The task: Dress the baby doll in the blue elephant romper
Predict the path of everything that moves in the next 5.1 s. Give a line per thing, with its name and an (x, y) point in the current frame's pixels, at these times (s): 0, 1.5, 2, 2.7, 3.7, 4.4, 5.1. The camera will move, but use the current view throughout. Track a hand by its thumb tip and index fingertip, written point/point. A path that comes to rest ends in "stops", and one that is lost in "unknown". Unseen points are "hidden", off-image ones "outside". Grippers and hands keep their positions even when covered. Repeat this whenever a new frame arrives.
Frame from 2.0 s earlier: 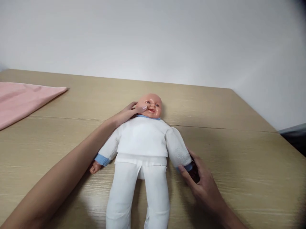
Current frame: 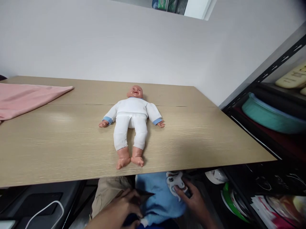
blue elephant romper: (160, 197) (133, 185) (133, 185) (125, 191) (125, 179) (128, 173) (131, 156)
left hand: outside/(149, 221) (124, 169)/(129, 164) (127, 184)/(135, 169) outside/(128, 189) (99, 187)/(118, 179) (116, 164)/(118, 161) (115, 153)/(118, 142)

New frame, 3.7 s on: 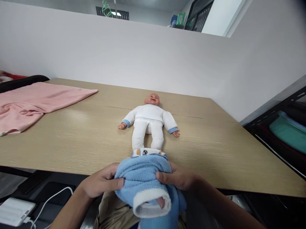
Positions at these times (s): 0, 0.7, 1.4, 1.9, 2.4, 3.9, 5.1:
blue elephant romper: (147, 183) (145, 178) (148, 161) (149, 156) (147, 153) (161, 162) (166, 166)
left hand: (125, 185)/(138, 182) (134, 166)/(135, 164) (134, 155)/(136, 145) (135, 145)/(137, 145) (132, 152)/(134, 139) (155, 154)/(165, 150) (160, 169)/(160, 162)
right hand: (155, 179)/(139, 173) (145, 165)/(142, 162) (150, 161)/(145, 154) (147, 156)/(146, 144) (157, 150)/(153, 139) (176, 189)/(165, 178) (176, 173)/(176, 166)

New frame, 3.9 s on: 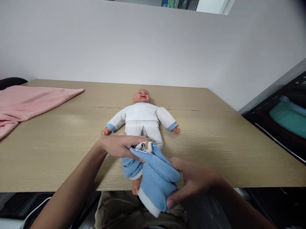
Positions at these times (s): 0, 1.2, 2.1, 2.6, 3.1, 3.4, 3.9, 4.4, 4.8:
blue elephant romper: (152, 172) (160, 172) (163, 169) (158, 158) (155, 153) (155, 155) (152, 156) (148, 149) (146, 138)
left hand: (145, 162)/(157, 156) (153, 178)/(153, 169) (158, 168)/(157, 161) (157, 160)/(160, 148) (159, 155)/(158, 149) (162, 157)/(159, 146) (135, 156)/(132, 154) (129, 139)/(127, 139) (134, 121)/(130, 123)
right hand: (170, 209)/(157, 192) (173, 179)/(172, 172) (172, 174)/(173, 165) (173, 162)/(174, 153) (169, 161)/(165, 150) (173, 155)/(168, 148) (164, 145)/(163, 145) (158, 141)/(159, 136) (157, 118)/(158, 122)

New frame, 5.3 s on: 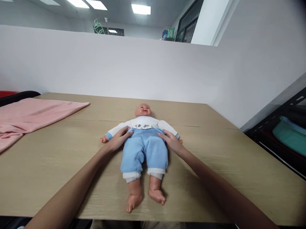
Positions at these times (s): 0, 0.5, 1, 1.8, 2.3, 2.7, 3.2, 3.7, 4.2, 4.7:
baby doll in white outfit: (144, 135) (147, 133) (148, 139) (148, 139) (151, 139) (152, 137) (151, 138) (151, 142) stops
blue elephant romper: (145, 148) (148, 148) (146, 150) (149, 150) (154, 151) (154, 149) (153, 149) (154, 151) (153, 150) (150, 148)
left hand: (134, 130)/(132, 133) (131, 134)/(137, 130) (135, 132)/(132, 134) (135, 131)/(136, 132) (138, 130)/(138, 135) (138, 144)/(139, 140) (137, 134)/(139, 135) (134, 133)/(134, 135) (131, 128)/(132, 131) (127, 128)/(126, 129)
right hand: (157, 132)/(157, 134) (165, 132)/(160, 131) (162, 139)/(164, 141) (168, 135)/(164, 138) (169, 133)/(167, 136) (170, 142)/(168, 141) (170, 134)/(165, 134) (171, 131)/(166, 134) (161, 124)/(162, 125) (128, 125)/(123, 124)

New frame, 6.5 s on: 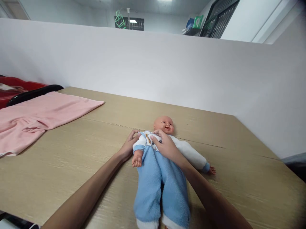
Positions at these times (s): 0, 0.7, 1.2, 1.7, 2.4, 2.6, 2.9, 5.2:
baby doll in white outfit: (159, 156) (162, 158) (166, 157) (166, 158) (168, 156) (168, 156) (170, 160) (171, 160)
blue elephant romper: (161, 173) (165, 176) (169, 176) (169, 176) (167, 173) (167, 175) (165, 178) (170, 180)
right hand: (151, 136)/(152, 136) (155, 135)/(157, 138) (163, 137)/(166, 138) (162, 138)/(166, 142) (205, 170)/(206, 154) (212, 176)/(213, 161) (208, 174)/(207, 162) unknown

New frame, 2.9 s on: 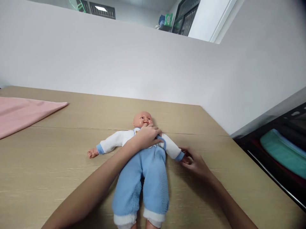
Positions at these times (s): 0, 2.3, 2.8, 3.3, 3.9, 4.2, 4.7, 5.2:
left hand: (163, 141)/(160, 138) (158, 130)/(160, 129) (151, 131)/(155, 129) (145, 138)/(145, 135) (127, 157)/(125, 157) (127, 153)/(125, 160) (124, 145)/(123, 151) (124, 145)/(124, 146)

